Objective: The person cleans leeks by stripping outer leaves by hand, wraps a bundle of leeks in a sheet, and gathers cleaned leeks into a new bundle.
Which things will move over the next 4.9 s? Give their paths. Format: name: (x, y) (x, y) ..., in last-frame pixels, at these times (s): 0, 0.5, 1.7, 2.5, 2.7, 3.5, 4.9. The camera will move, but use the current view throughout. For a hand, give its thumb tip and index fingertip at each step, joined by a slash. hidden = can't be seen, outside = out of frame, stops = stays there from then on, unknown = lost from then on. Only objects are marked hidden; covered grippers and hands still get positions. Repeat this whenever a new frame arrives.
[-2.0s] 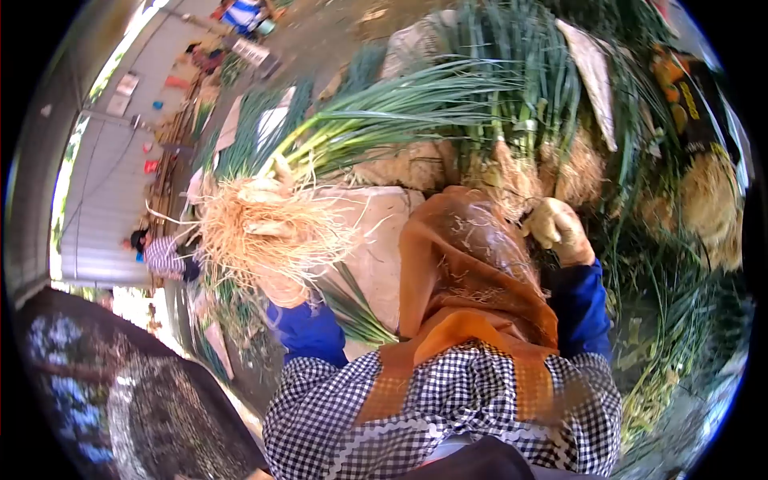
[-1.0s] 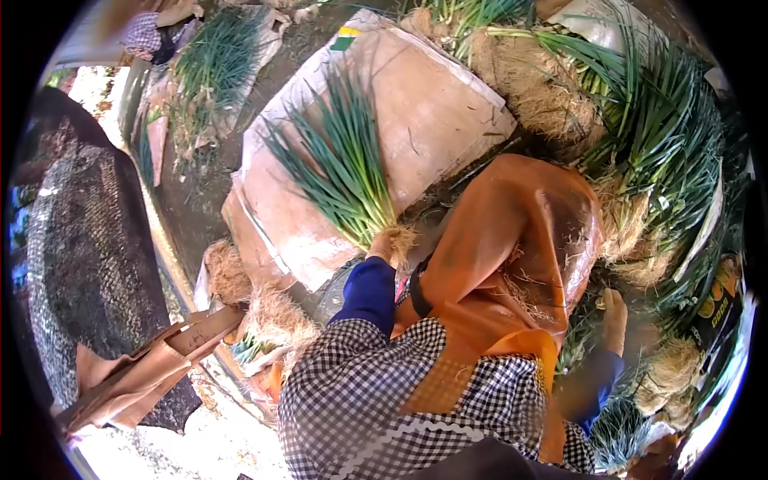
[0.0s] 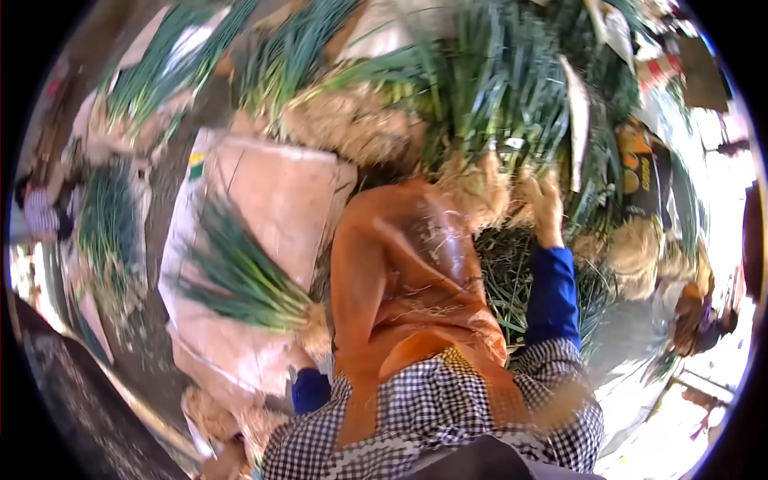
bunch of leeks with roots: hidden (552, 115) (504, 172) (549, 239) (559, 222) (560, 225) (479, 175)
left hand: (289, 332)/(284, 329) (402, 195)/(408, 183) (494, 255)/(499, 258) (492, 255)/(489, 249) (499, 251)/(498, 252) (490, 265)/(489, 231) (493, 272)/(492, 267)
right hand: (527, 182)/(528, 183) (553, 155)/(551, 165) (506, 234)/(500, 227) (523, 284)/(529, 302) (524, 307)/(529, 314) (503, 269)/(502, 265) (512, 220)/(516, 232)

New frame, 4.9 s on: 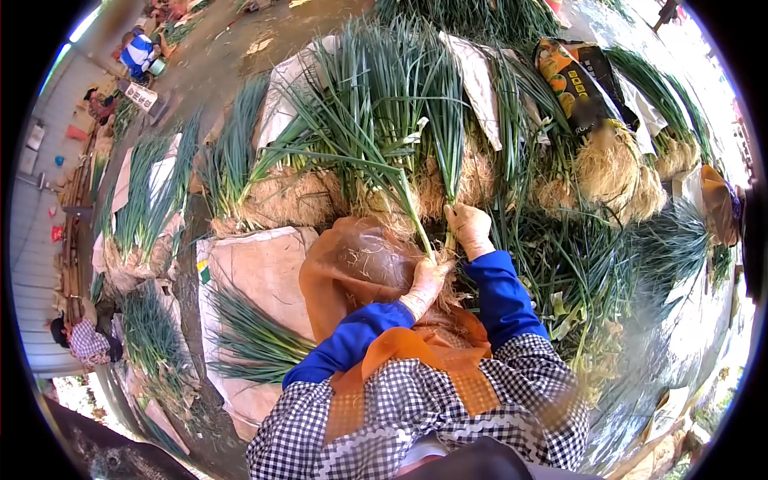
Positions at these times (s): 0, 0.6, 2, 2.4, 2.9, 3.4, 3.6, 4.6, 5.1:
bunch of leeks with roots: (396, 186) (410, 186) (396, 183) (376, 179) (351, 170) (371, 178) (400, 177) stops
left hand: (451, 264)/(450, 259) (441, 253)/(446, 250) (418, 239)/(423, 239) (419, 244)/(422, 228) (391, 230)/(390, 221) (430, 237)/(425, 231) (445, 241)/(441, 231) (435, 242)/(428, 236) (432, 245)/(429, 236)
right hand: (446, 209)/(459, 217) (492, 250)/(496, 260) (469, 209)/(460, 222) (435, 178)/(441, 175) (469, 204)/(472, 209) (469, 194)/(463, 199) (437, 213)/(440, 218) (498, 243)/(511, 234) (440, 253)/(448, 257)

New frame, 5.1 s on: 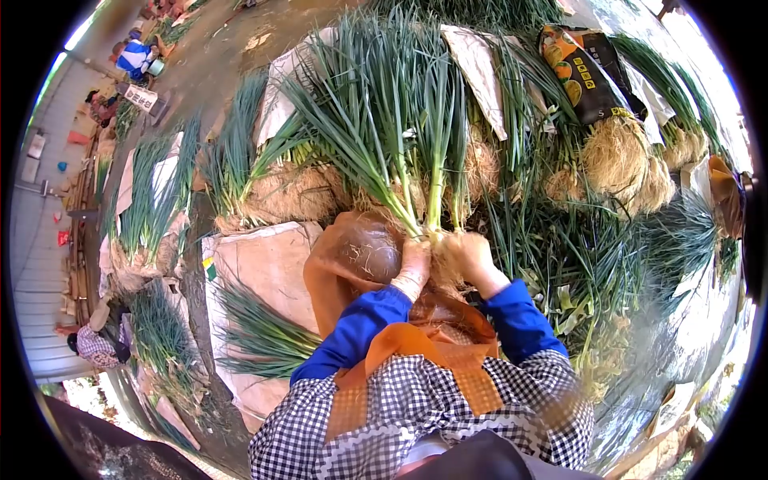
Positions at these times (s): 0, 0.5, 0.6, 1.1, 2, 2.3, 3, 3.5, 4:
left hand: (435, 239)/(433, 229) (423, 233)/(430, 226) (423, 233)/(428, 229) (423, 229)/(429, 224) (426, 228)/(431, 223) (420, 234)/(427, 227) (424, 231)/(431, 225) (415, 234)/(428, 229) (418, 241)/(430, 237)
right hand: (443, 248)/(451, 251) (433, 178)/(426, 186) (432, 183)/(437, 192) (526, 247)/(536, 255) (505, 250)/(515, 255) (441, 187)/(431, 192) (542, 274)/(550, 279) (449, 183)/(437, 184) (461, 199)/(455, 210)

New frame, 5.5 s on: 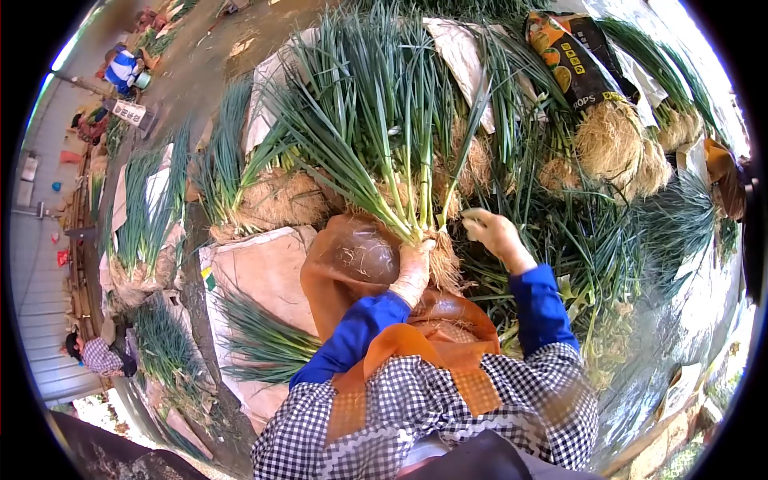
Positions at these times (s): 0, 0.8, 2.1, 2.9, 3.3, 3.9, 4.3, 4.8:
left hand: (430, 238)/(429, 227) (422, 238)/(426, 229) (428, 250)/(427, 226) (426, 257)/(426, 236) (431, 251)/(440, 244) (439, 253)/(438, 244) (441, 255)/(440, 244) (442, 260)/(445, 249)
right hand: (469, 222)/(468, 216) (434, 198)/(424, 205) (441, 160)/(435, 169) (446, 222)/(446, 222) (449, 223)/(446, 229) (456, 261)/(458, 267) (415, 217)/(422, 211) (439, 247)/(444, 241)

